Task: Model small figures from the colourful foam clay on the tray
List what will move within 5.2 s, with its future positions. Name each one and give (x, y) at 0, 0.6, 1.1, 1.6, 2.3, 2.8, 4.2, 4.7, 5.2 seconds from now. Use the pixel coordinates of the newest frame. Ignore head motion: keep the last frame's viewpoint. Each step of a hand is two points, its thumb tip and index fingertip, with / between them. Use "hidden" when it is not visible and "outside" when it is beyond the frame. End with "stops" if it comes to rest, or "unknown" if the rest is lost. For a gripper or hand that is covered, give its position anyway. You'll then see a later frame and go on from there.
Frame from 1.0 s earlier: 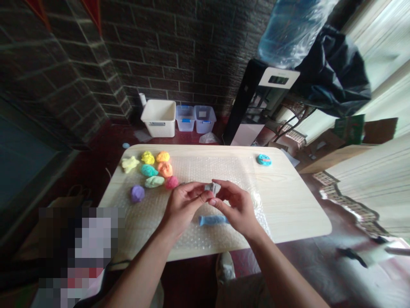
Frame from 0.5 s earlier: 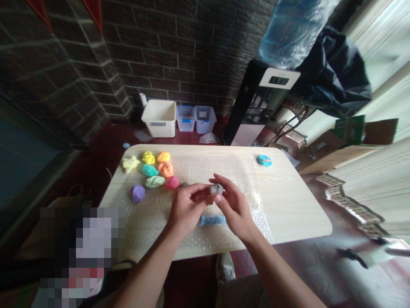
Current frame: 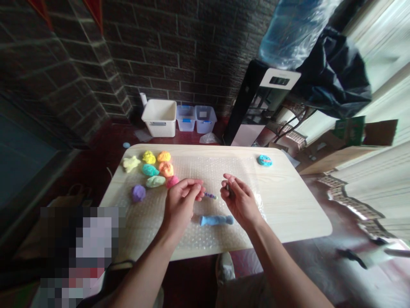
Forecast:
small grey foam clay piece: (229, 188) hidden hidden hidden (193, 191) (211, 188) (215, 186) (209, 190) (215, 189)
left hand: (203, 183)/(203, 183) (207, 186)/(207, 187) (210, 187)/(210, 190) (194, 176)/(202, 191) (194, 178)/(196, 185) (218, 195)/(212, 184) (213, 185)/(215, 184) (215, 191)/(216, 184) (216, 188)/(216, 185)
right hand: (230, 177)/(227, 177) (235, 175)/(244, 197) (235, 173)/(234, 199) (188, 229)/(189, 190) (229, 186)/(222, 182) (216, 192)/(212, 187) (217, 197)/(212, 190) (213, 192)/(209, 191) (215, 192)/(214, 188)

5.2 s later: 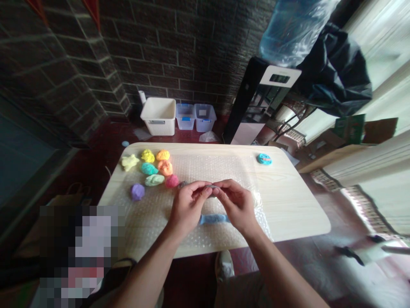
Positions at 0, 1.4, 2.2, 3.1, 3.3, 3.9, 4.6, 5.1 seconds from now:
small grey foam clay piece: (213, 188) (210, 250) hidden hidden (264, 292) (224, 223) (210, 216) (212, 225)
left hand: (214, 187)/(214, 184) (214, 252)/(214, 223) unknown
right hand: (214, 191)/(213, 187) (198, 277)/(211, 233) unknown

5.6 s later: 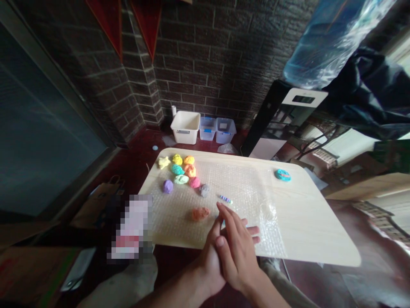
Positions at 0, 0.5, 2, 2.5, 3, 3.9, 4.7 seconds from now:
small grey foam clay piece: (232, 226) (235, 235) (249, 226) hidden hidden hidden hidden
right hand: (217, 237)/(218, 205) (239, 219)/(227, 202) (254, 198)/(246, 222) (227, 224)/(221, 248) (202, 250)/(209, 207) (240, 215)/(241, 232) (210, 253)/(209, 214)

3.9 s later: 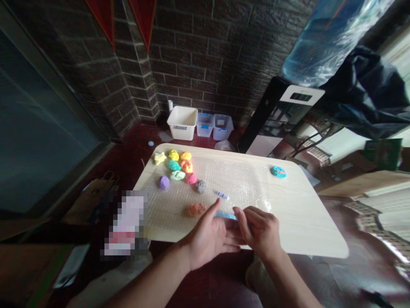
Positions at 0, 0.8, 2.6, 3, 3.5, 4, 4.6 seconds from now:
small grey foam clay piece: hidden hidden (212, 219) (219, 211) (251, 225) hidden hidden
left hand: (219, 197)/(243, 227) (206, 186)/(206, 215) (206, 188)/(213, 217) (213, 193)/(227, 211) (231, 216)/(226, 198) (204, 196)/(217, 210) (228, 212)/(235, 204)
right hand: (238, 211)/(238, 227) (208, 248)/(207, 210) (218, 234)/(215, 205) (244, 201)/(230, 200) (260, 193)/(243, 210) (200, 252)/(205, 206) (242, 202)/(225, 203)

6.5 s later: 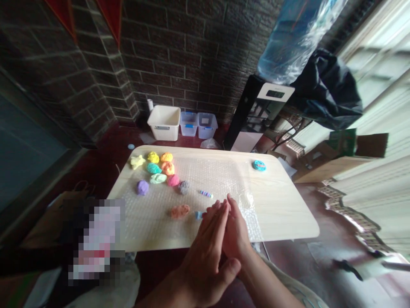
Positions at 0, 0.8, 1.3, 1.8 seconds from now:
left hand: (240, 260)/(232, 211) (185, 194)/(200, 208) (211, 216)/(220, 214) (191, 200)/(213, 203)
right hand: (229, 192)/(217, 206) (184, 252)/(180, 211) (222, 198)/(206, 205) (213, 213)/(197, 218)

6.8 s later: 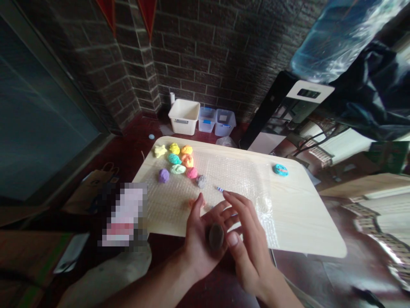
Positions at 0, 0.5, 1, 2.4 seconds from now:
small grey foam clay piece: (216, 238) (221, 240) (227, 242) hidden
left hand: (205, 194)/(235, 202) (210, 209)/(233, 204) (210, 200)/(239, 210) unknown
right hand: (230, 236)/(223, 197) (194, 277)/(196, 201) (221, 228)/(219, 194) (197, 251)/(203, 197)

